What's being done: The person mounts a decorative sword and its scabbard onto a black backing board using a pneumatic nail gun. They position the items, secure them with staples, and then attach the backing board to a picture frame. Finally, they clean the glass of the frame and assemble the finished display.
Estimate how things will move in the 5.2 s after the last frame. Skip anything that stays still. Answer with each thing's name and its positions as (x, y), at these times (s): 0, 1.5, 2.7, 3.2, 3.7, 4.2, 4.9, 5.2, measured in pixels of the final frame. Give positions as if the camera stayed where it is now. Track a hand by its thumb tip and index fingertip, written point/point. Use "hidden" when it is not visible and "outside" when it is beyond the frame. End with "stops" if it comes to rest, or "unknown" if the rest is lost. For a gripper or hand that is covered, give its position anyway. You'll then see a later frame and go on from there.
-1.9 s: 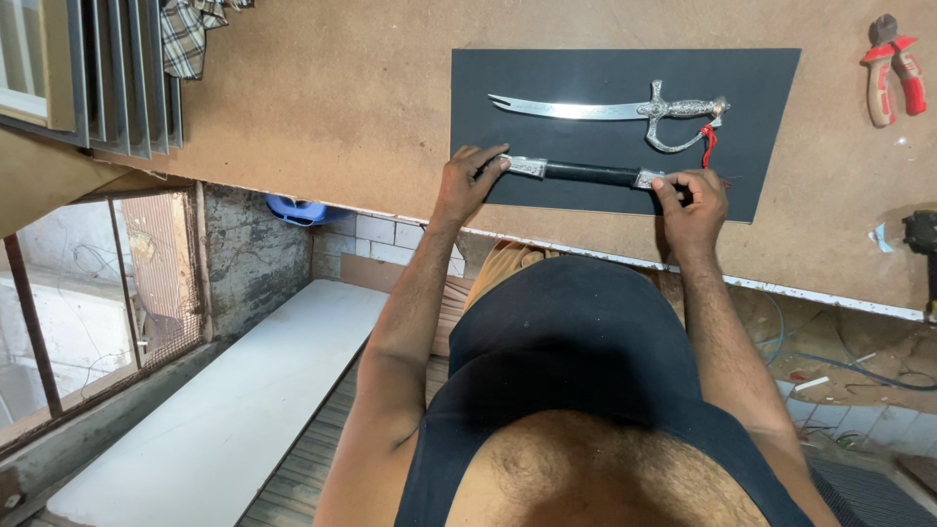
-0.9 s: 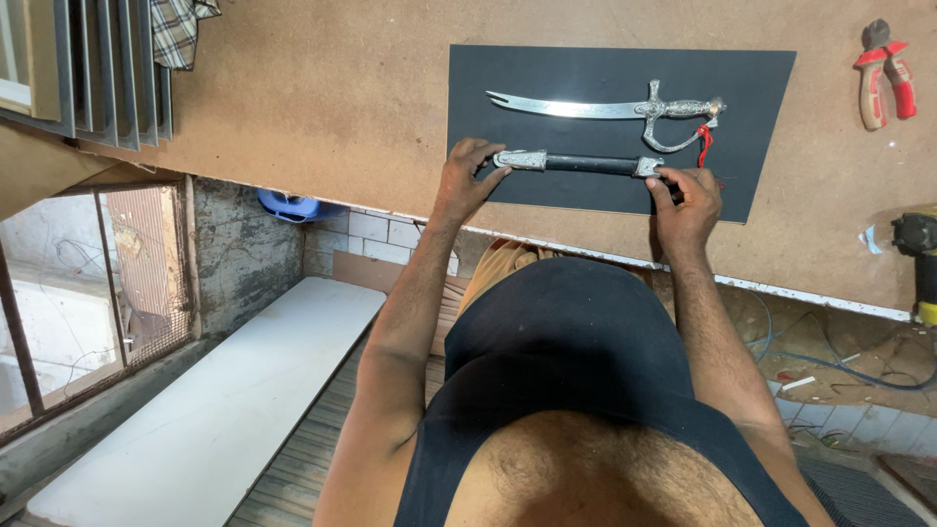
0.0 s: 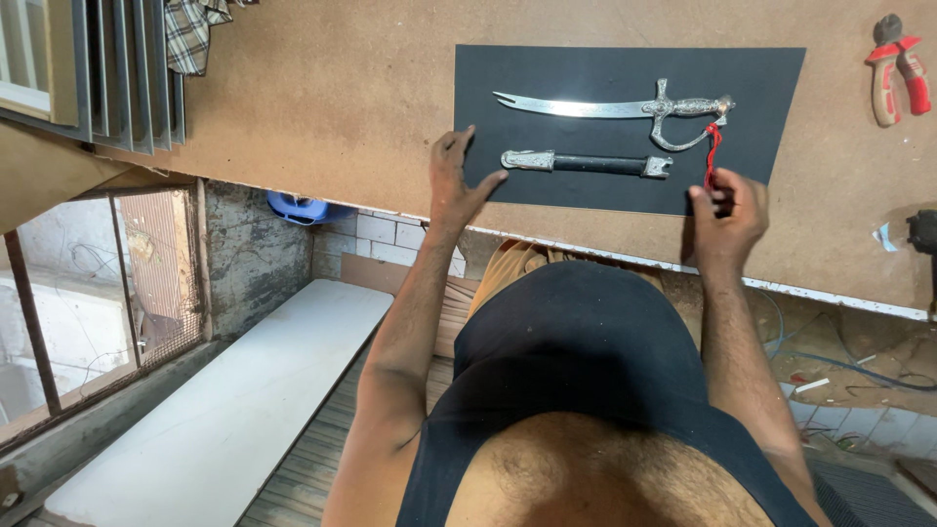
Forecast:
black scabbard with silver ends: (586, 164) (552, 169) (539, 168) (572, 140) (610, 131) (662, 127) stops
silver sword with red tassel: (627, 110) (583, 117) (570, 117) (590, 110) (636, 105) (697, 92) (687, 94) (685, 96)
black backing board: (624, 130) (588, 136) (575, 139) (610, 138) (677, 123) (740, 122) (736, 113) (733, 114)
yellow pneumatic nail gun: (925, 246) hidden hidden hidden hidden (707, 223) (676, 222) (662, 221)
left hand: (501, 174)/(471, 131) (530, 222)/(514, 176) (527, 190)/(543, 159) (528, 189)/(554, 128) (542, 181)/(579, 123) (575, 184)/(633, 114) stops
right hand: (696, 194)/(719, 176) (688, 216)/(712, 197) (731, 214)/(762, 199) (798, 193)/(801, 186) unknown

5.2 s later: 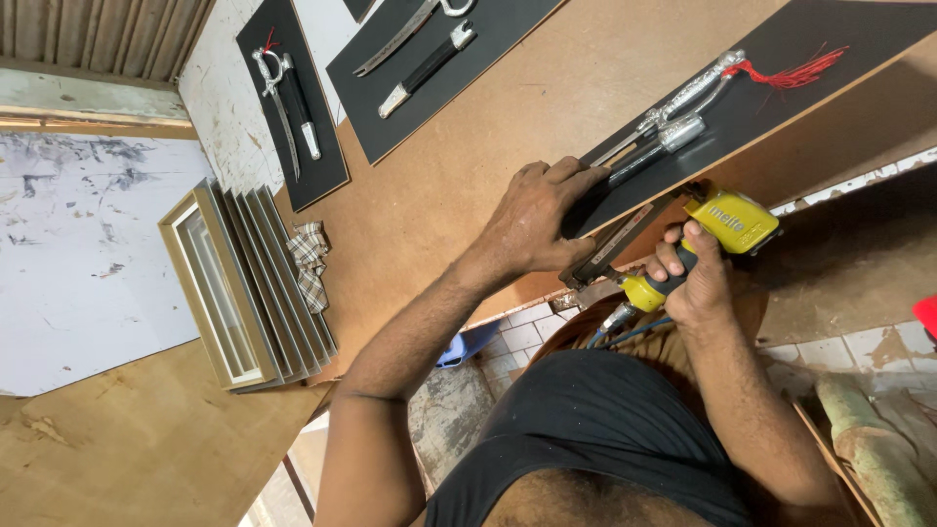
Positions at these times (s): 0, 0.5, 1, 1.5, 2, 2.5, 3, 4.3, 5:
black scabbard with silver ends: (630, 164) (635, 161) (639, 161) (612, 208) (592, 211) (588, 168) (583, 178) (604, 221) (570, 242)
silver sword with red tassel: (641, 129) (645, 128) (649, 127) (617, 150) (602, 153) (592, 137) (586, 147) (619, 164) (579, 195)
black backing board: (703, 117) (703, 116) (706, 118) (633, 159) (618, 164) (621, 139) (618, 145) (620, 181) (579, 212)
yellow pneumatic nail gun: (684, 243) (673, 248) (664, 252) (763, 292) (761, 294) (612, 273) (594, 275) (911, 334) (922, 149)
left hand: (584, 246)/(598, 167) (587, 240)/(603, 166) (596, 235)/(608, 161) (628, 261)/(623, 200) (549, 257)/(548, 220) (528, 266)/(526, 206) (526, 270)/(525, 214) (579, 267)/(567, 227) (564, 253)/(549, 232)
right hand: (694, 227)/(690, 229) (683, 231)/(679, 233) (673, 233)/(669, 231) (806, 283)/(781, 272) (796, 284)/(782, 284) (642, 256)/(637, 249) (619, 256)/(617, 257) outside (932, 172)/outside

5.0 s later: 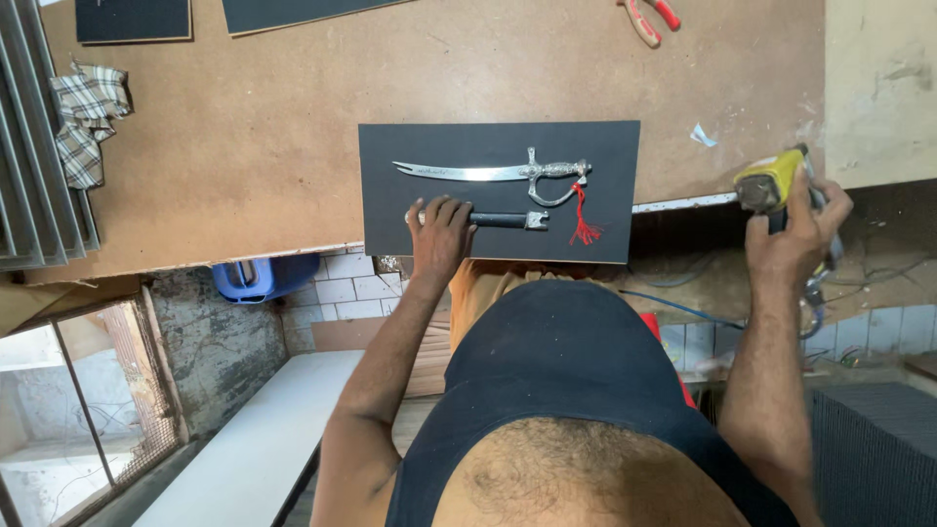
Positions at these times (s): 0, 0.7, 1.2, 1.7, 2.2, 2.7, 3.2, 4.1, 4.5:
black scabbard with silver ends: (483, 220) (480, 209) (537, 138) outside hidden hidden hidden hidden hidden
silver sword with red tassel: (501, 173) (513, 166) (600, 74) outside hidden hidden hidden hidden hidden
black backing board: (498, 190) (505, 190) (572, 96) outside hidden hidden hidden hidden hidden
yellow pneumatic nail gun: (783, 198) (880, 119) stops
grey and gold picture frame with glass: outside outside hidden hidden hidden hidden outside outside (328, 222)
left hand: (474, 230)/(464, 204) (438, 236)/(436, 226) (475, 172)/(474, 145) (500, 247)/(518, 197) (422, 313)/(427, 301) (140, 362)/(155, 349) outside outside (255, 309)/(259, 268)
right hand: (770, 218)/(799, 177) (671, 194)/(664, 211) (778, 163)/(743, 148) outside outside (516, 85)/(513, 69) (350, 221)/(349, 187) (346, 243)/(350, 218) (586, 243)/(528, 230)

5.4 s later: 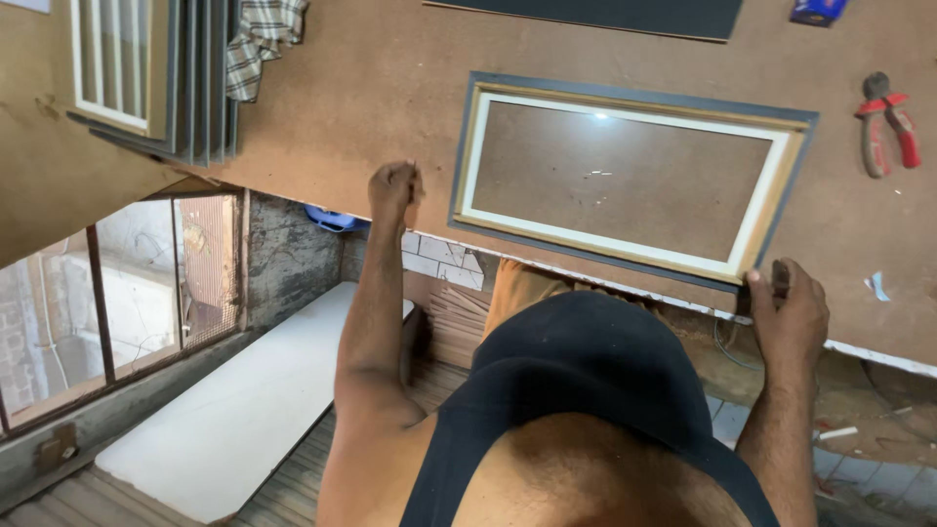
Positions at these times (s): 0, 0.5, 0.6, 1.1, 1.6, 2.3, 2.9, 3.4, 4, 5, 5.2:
grey and gold picture frame with glass: (624, 179) (646, 212) (646, 212) (646, 212) (649, 219) (669, 213) (676, 224) (667, 226) (658, 207) (652, 207) (670, 207)
plaid cloth: (263, 37) outside outside (512, 183) (699, 225) (650, 182) (726, 204) (571, 194) (500, 185) (677, 234) (576, 213)
left hand: (412, 161)/(419, 175) (363, 33)/(346, 14) (372, 27)/(354, 7) (573, 299)/(576, 289) (490, 171)/(481, 134) (503, 186)/(502, 145) (514, 183)/(517, 143) (518, 184)/(518, 145) (526, 176)/(527, 134) stops
right hand: (754, 280)/(782, 273) (745, 360)/(779, 351) (735, 379)/(767, 366) (640, 269)/(658, 235) (693, 238)/(749, 228) (595, 215)/(657, 177) (685, 193)/(752, 193) (548, 235)/(596, 190) (492, 240)/(542, 180) (640, 262)/(711, 234) (540, 276)/(574, 224)

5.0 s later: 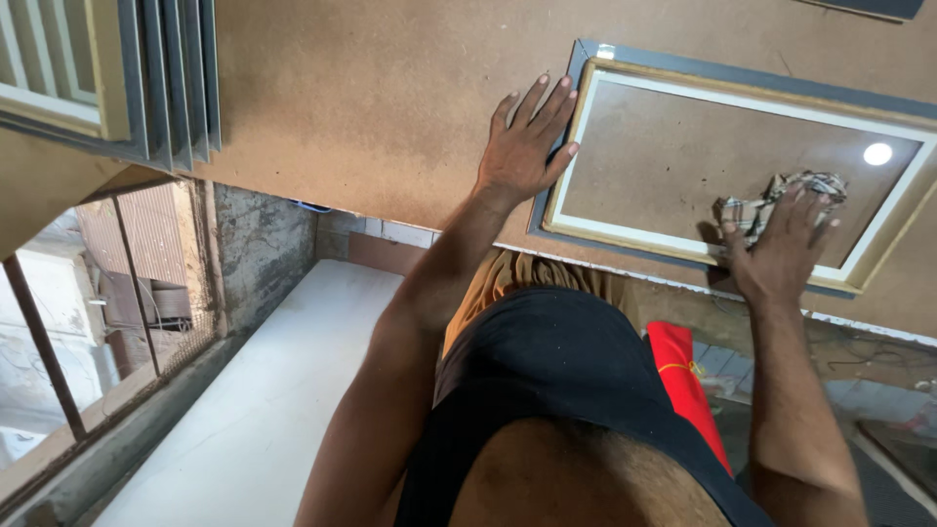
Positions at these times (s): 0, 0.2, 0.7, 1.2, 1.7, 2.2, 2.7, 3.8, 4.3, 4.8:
grey and gold picture frame with glass: (735, 168) (763, 169) (815, 164) (847, 182) (855, 208) outside stops
plaid cloth: (783, 205) (692, 199) outside outside outside outside outside stops
black board with mounted sword and tan back: (871, 7) (871, 7) (871, 7) (871, 7) (871, 7) (871, 7) outside outside (920, 196) (911, 196)
left hand: (572, 150)/(570, 99) (575, 145)/(574, 93) (588, 140)/(580, 89) (601, 154)/(595, 108) (606, 170)/(588, 132) (573, 257)/(552, 240) (553, 294)/(543, 283) (698, 156)/(684, 139) (678, 191)/(657, 161) (683, 207)/(650, 170)
right hand: (713, 226)/(786, 187) (608, 255)/(634, 190) (759, 206)/(875, 170) (828, 176)/(924, 147) (900, 219)/(909, 198) outside outside outside outside outside

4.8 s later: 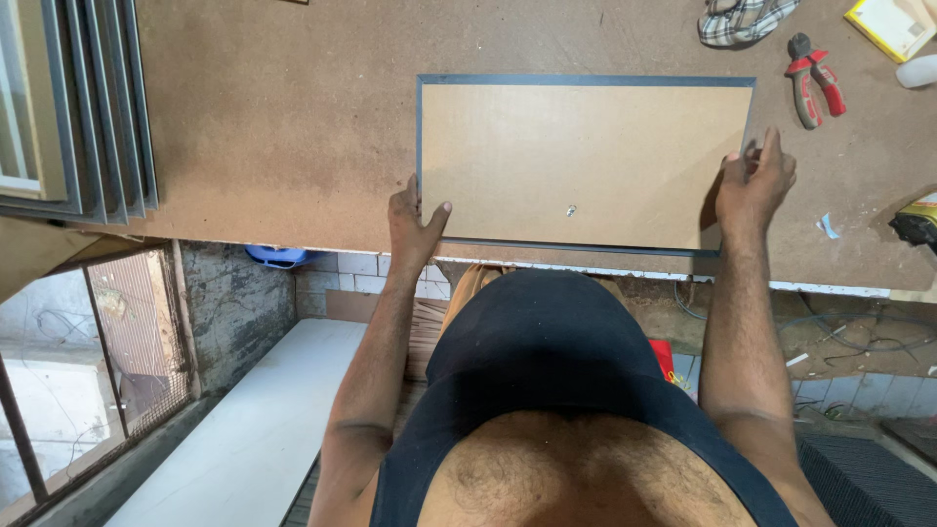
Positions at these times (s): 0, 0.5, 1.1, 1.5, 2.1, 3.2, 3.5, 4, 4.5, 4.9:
yellow pneumatic nail gun: (916, 222) (916, 222) (916, 222) (916, 222) (916, 222) (846, 184) (770, 213) (487, 297) (475, 296) (474, 290)
grey and gold picture frame with glass: (580, 162) (574, 155) (584, 163) (567, 164) (568, 168) (485, 191) stops
black board with mounted sword and tan back: (580, 165) (574, 157) (584, 163) (567, 164) (568, 169) (485, 191) stops
left hand: (447, 207)/(415, 178) (439, 241)/(427, 212) (443, 239)/(425, 210) (426, 147)/(404, 116) (429, 142)/(415, 123) (549, 233)/(519, 211) (619, 226)/(573, 188) (599, 223)/(559, 190) stops
right hand: (729, 162)/(763, 131) (704, 243)/(721, 216) (707, 250)/(722, 231) (712, 140)/(738, 106) (725, 135)/(737, 122) (845, 235)/(910, 177) (851, 197)/(892, 150) (647, 210)/(646, 191) (638, 212)/(635, 199) (638, 213)/(635, 195)

